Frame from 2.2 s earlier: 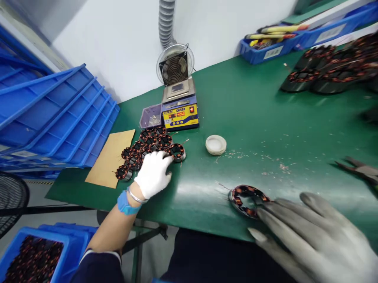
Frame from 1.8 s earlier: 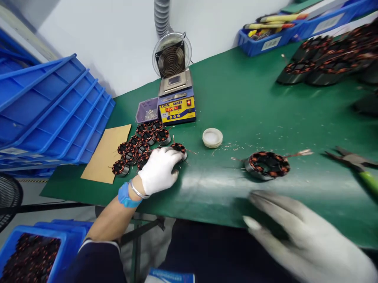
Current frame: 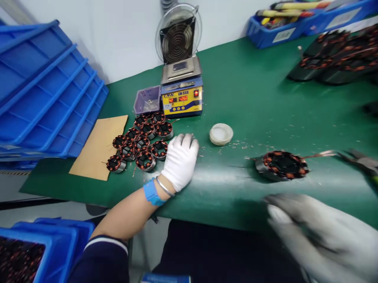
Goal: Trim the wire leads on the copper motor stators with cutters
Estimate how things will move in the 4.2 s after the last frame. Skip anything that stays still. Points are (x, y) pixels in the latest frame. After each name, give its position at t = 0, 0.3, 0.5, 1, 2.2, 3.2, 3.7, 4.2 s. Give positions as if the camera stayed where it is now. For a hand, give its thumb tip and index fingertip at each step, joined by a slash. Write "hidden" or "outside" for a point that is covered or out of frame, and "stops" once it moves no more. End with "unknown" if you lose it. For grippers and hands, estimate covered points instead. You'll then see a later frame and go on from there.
copper-wound motor stator: (282, 167) (282, 167) (282, 167) (238, 192) (235, 200) (237, 199) (242, 202) (239, 208)
left hand: (191, 153)/(194, 143) (223, 197)/(219, 183) (220, 190)/(217, 177) (258, 196)/(233, 182) (253, 188)/(249, 194) (254, 189)/(253, 197) (249, 192)/(250, 201) (256, 201)/(256, 208)

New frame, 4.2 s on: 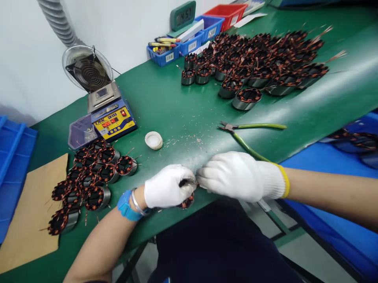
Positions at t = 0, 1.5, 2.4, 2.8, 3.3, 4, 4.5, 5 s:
copper-wound motor stator: (185, 196) (187, 205) (179, 181) (180, 176) (183, 175) (187, 175) stops
left hand: (190, 184)/(192, 190) (198, 212)/(196, 205) (189, 200)/(180, 161) (187, 184)/(175, 152) (184, 185)/(172, 168) (192, 177)/(188, 171) (188, 169)/(190, 170) (188, 170)/(190, 173)
right hand: (203, 184)/(205, 185) (209, 189)/(209, 194) (188, 199)/(188, 186) (186, 182)/(184, 173) (205, 166)/(208, 170) (192, 169)/(191, 168) (199, 164)/(197, 166) (203, 172)/(198, 171)

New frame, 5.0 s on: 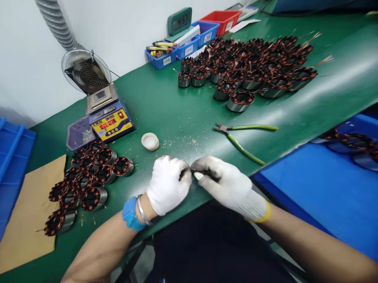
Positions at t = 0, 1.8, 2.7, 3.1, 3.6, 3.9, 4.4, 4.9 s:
copper-wound motor stator: (184, 174) (184, 176) (185, 175) (178, 169) (171, 176) (178, 184) (178, 179) (179, 178)
left hand: (184, 170)/(185, 174) (185, 172)/(185, 176) (185, 173)/(185, 176) (178, 167)/(180, 168) (171, 178)/(174, 159) (180, 181)/(185, 167) (180, 174)/(186, 175) (181, 174)/(186, 174)
right hand: (198, 172)/(194, 172) (193, 168)/(196, 174) (199, 172)/(193, 172) (211, 148)/(214, 158) (186, 179)/(187, 184) (190, 176)/(185, 176) (191, 174)/(189, 177) (196, 178)/(188, 175)

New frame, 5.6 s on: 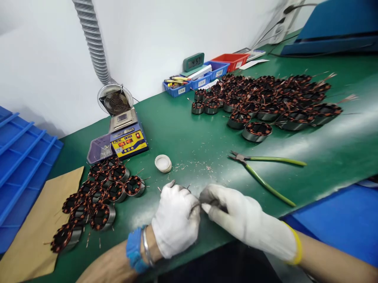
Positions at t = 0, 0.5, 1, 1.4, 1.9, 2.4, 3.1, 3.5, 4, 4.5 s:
copper-wound motor stator: (193, 210) (193, 210) (193, 210) (194, 211) (192, 210) (179, 205) (191, 210) (192, 211) (194, 213) (194, 214)
left hand: (194, 205)/(197, 211) (195, 206)/(198, 211) (196, 206)/(197, 209) (196, 205)/(197, 210) (195, 206)/(197, 210) (180, 200)/(188, 186) (193, 204)/(196, 208) (195, 205)/(195, 208) (197, 208)/(196, 212) (195, 207)/(194, 211)
right hand: (204, 203)/(201, 204) (206, 205)/(203, 208) (203, 204)/(205, 215) (203, 203)/(205, 213) (204, 206)/(202, 206) (202, 236)/(198, 213) (203, 207)/(199, 208) (207, 215)/(198, 206) (211, 212)/(200, 210) (208, 208)/(198, 201)

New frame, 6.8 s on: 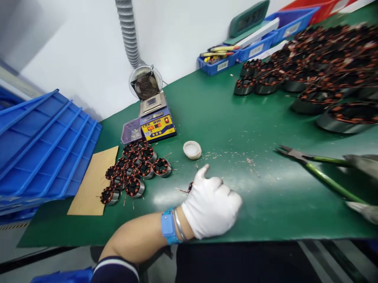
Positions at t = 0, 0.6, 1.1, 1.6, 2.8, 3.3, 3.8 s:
copper-wound motor stator: (195, 189) (206, 197) (219, 204) (220, 205) (220, 208) stops
green-handled wire cutters: hidden hidden (261, 244) (256, 238) (289, 197) (298, 204) (268, 225)
left hand: (232, 204)/(226, 203) (222, 201)/(223, 198) (223, 196)/(224, 200) (223, 196)/(224, 201) (223, 198)/(224, 204) stops

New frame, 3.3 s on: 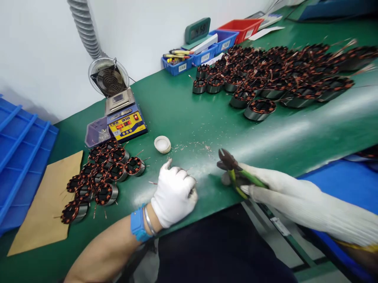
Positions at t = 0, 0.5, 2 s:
copper-wound motor stator: (190, 193) (190, 193) (184, 180)
green-handled wire cutters: (239, 175) (223, 196) (216, 187)
left hand: (192, 184)/(192, 189) (192, 185)/(193, 189) (185, 174)/(189, 174)
right hand: (235, 184)/(225, 175) (224, 216)/(201, 193) (221, 203)/(206, 193)

